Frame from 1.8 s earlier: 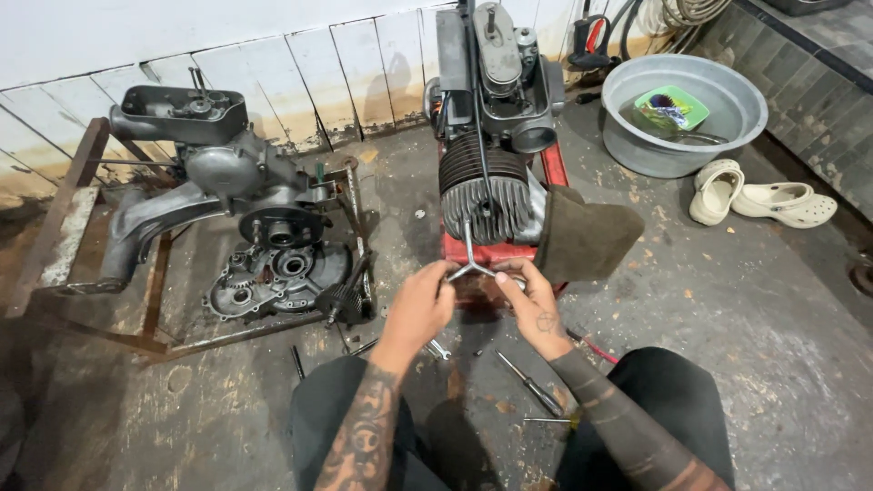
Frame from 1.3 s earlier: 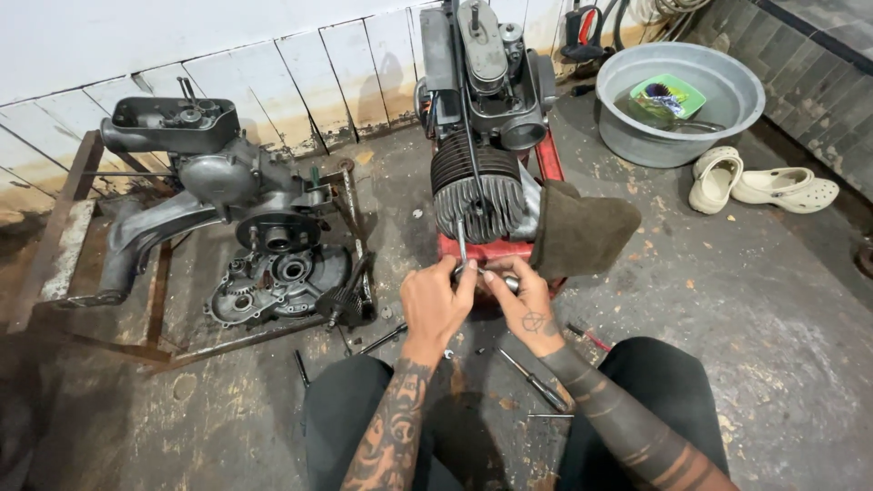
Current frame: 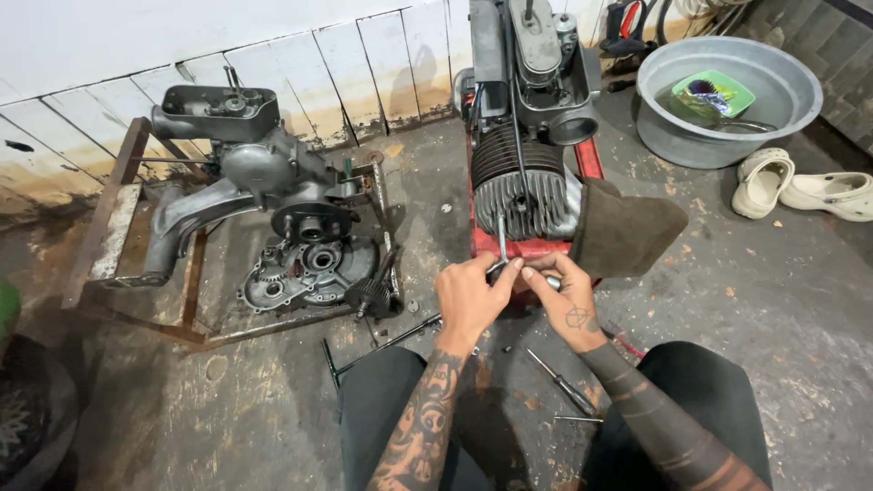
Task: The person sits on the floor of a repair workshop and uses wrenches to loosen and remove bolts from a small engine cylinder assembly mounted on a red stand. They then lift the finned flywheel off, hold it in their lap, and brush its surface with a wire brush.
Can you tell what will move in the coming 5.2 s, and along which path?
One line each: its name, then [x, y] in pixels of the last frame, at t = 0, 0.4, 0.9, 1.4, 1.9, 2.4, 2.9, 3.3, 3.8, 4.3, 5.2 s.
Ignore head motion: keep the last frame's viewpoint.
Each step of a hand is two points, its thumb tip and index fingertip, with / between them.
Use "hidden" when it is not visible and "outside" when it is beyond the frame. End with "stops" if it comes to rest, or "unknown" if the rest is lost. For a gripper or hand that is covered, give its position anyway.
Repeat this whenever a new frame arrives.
left hand: [520, 261]/[495, 270] [518, 262]/[494, 271] [511, 257]/[501, 270] [496, 238]/[522, 258] [500, 241]/[504, 250] [506, 244]/[498, 257] [502, 247]/[503, 252] [497, 244]/[501, 247] [495, 238]/[502, 250] [499, 246]/[499, 254] [495, 249]/[495, 250]
right hand: [528, 271]/[528, 270] [527, 272]/[528, 271] [523, 272]/[526, 268] [491, 280]/[478, 267] [493, 274]/[481, 277] [497, 288]/[498, 262] [532, 271]/[528, 257] [539, 265]/[519, 275] [462, 284]/[449, 294] [514, 292]/[521, 281] [493, 296]/[493, 288]

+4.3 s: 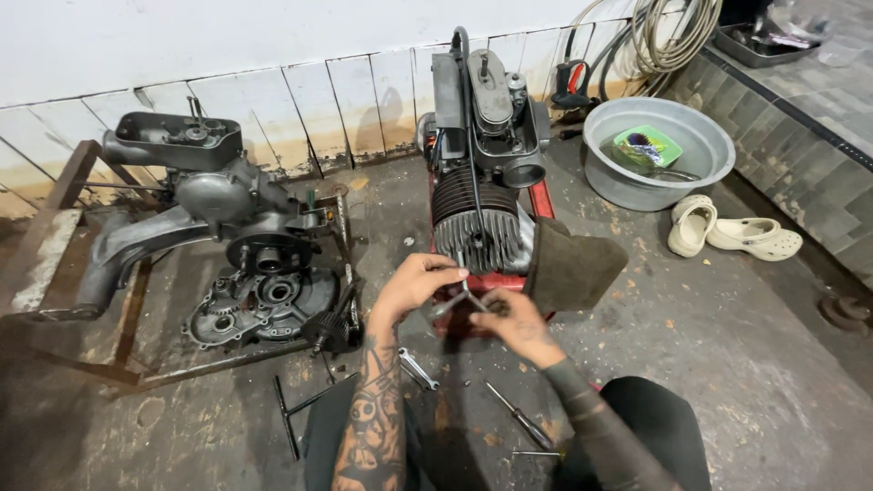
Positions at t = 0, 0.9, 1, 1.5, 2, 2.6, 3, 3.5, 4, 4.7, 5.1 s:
left hand: [462, 273]/[463, 281] [458, 276]/[458, 278] [459, 277]/[459, 278] [456, 272]/[457, 273] [460, 271]/[462, 276] [462, 273]/[462, 279] [453, 272]/[458, 270] [458, 271]/[461, 275] [453, 270]/[459, 269] stops
right hand: [477, 318]/[483, 307] [456, 322]/[456, 315] [477, 321]/[478, 319] [456, 299]/[412, 314] [413, 318]/[410, 333] [499, 308]/[496, 314] [425, 317]/[413, 326] [490, 312]/[485, 307] [432, 309]/[423, 311] [476, 301]/[479, 286] [478, 297]/[456, 303]

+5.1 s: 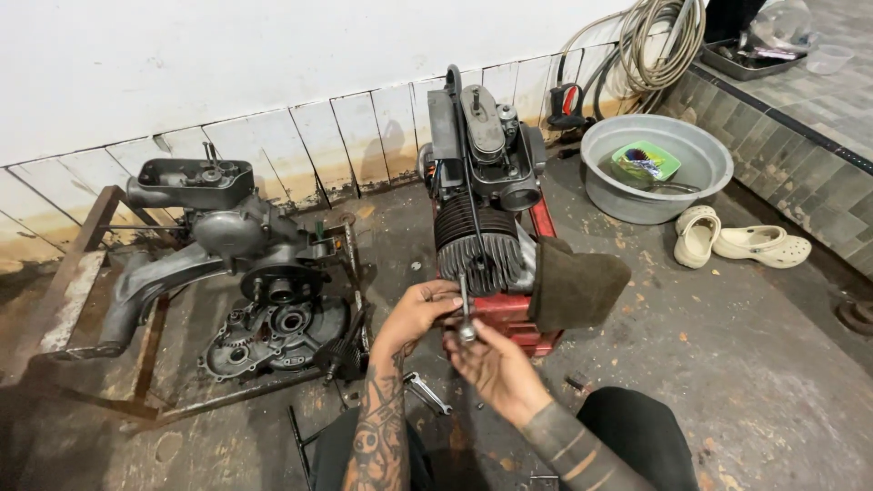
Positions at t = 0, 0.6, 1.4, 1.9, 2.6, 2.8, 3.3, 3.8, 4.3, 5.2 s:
Y-shaped socket wrench: [465, 316] [473, 317] [471, 334] [534, 364] [586, 363] [593, 357] [586, 355] [560, 346] [544, 328] [519, 325]
small metal nut: hidden hidden hidden hidden hidden [491, 367] [460, 372] [470, 393] [480, 405] [480, 405]
left hand: [458, 300]/[462, 289] [466, 305]/[468, 299] [472, 321]/[475, 310] [531, 377]/[538, 356] [529, 365]/[526, 351] [487, 369]/[488, 362] [458, 378]/[454, 374] [466, 398]/[466, 388] [460, 347]/[454, 333] [506, 349]/[499, 335]
right hand: [481, 323]/[459, 330] [458, 354]/[466, 328] [478, 342]/[467, 346] [539, 376]/[527, 365] [592, 372]/[590, 370] [594, 364]/[592, 360] [587, 363]/[583, 361] [561, 352]/[557, 356] [547, 325]/[542, 323] [528, 317]/[517, 320]

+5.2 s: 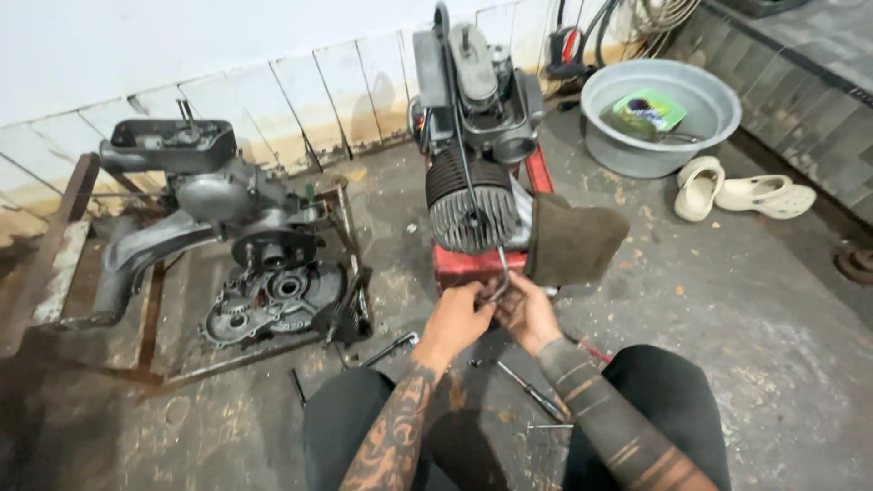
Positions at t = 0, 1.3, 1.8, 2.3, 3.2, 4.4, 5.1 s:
Y-shaped socket wrench: [505, 281] [504, 279] [504, 281] [503, 284] [497, 270] [507, 257] [502, 245]
left hand: [491, 304]/[485, 292] [458, 222]/[421, 209] [461, 224]/[428, 210] [459, 224]/[427, 210] [502, 268]/[492, 263] [506, 251]/[509, 255] [508, 243]/[492, 241]
right hand: [514, 274]/[504, 277] [500, 256]/[505, 278] [482, 271]/[489, 280] [482, 281]/[489, 282] [506, 257]/[498, 262] [503, 232]/[501, 243] [495, 224]/[514, 231]

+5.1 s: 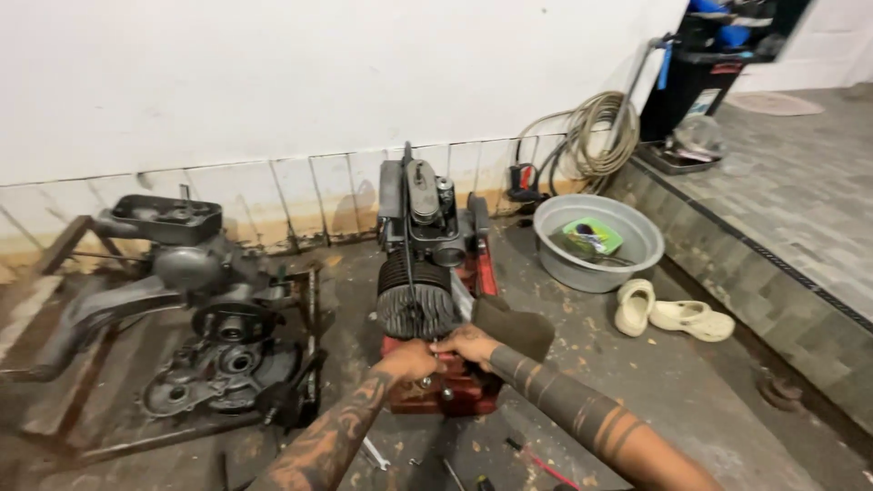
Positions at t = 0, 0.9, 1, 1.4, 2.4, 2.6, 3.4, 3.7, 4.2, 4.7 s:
Y-shaped socket wrench: [438, 371] [440, 382] [440, 379] [441, 385] [446, 387] [443, 388] [447, 392] [449, 392] [450, 393] [439, 397]
left hand: [444, 369]/[430, 365] [431, 365]/[436, 373] [442, 373]/[448, 377] [445, 379]/[447, 383] [450, 382]/[455, 378] [454, 387]/[446, 385] [452, 388]/[448, 387] [452, 388]/[455, 389] [456, 391]/[463, 388] [441, 390]/[446, 397]
right hand: [431, 350]/[450, 359] [437, 357]/[443, 370] [433, 359]/[444, 373] [436, 366]/[440, 379] stops

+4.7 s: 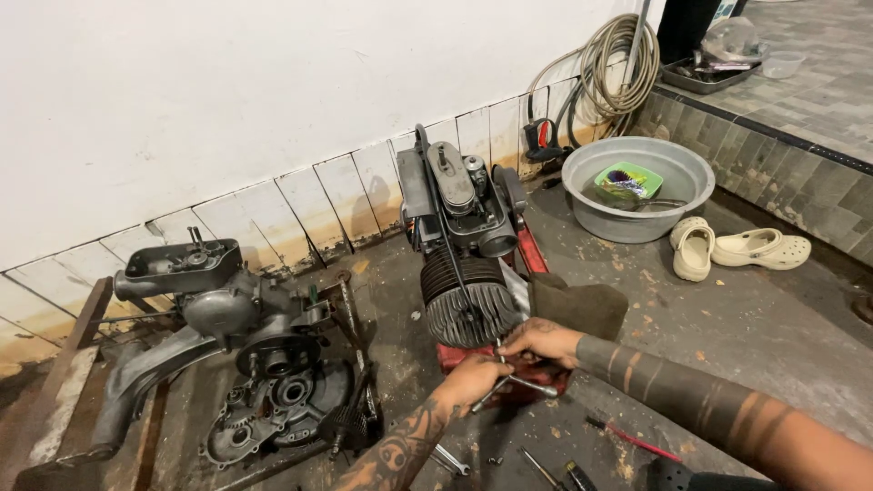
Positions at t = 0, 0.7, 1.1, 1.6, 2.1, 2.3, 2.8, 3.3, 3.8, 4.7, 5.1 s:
Y-shaped socket wrench: [506, 375] [507, 376] [491, 403] outside outside [414, 490] [467, 403] [461, 387] stops
left hand: [508, 368]/[513, 374] [514, 386]/[507, 382] [497, 417]/[495, 407] outside/[434, 485] outside outside/[418, 490] [468, 405]/[467, 395] [465, 397]/[467, 379] [466, 387]/[461, 374] [457, 367]/[455, 363] [461, 366]/[462, 373]
right hand: [501, 350]/[506, 358] [512, 364]/[509, 357] [522, 384]/[520, 381] [528, 466]/[523, 451] [508, 461]/[502, 450] [507, 451]/[503, 436] [473, 426]/[463, 424] [473, 397]/[464, 387] [474, 385]/[469, 371] [475, 386]/[479, 385] [478, 379]/[474, 375]

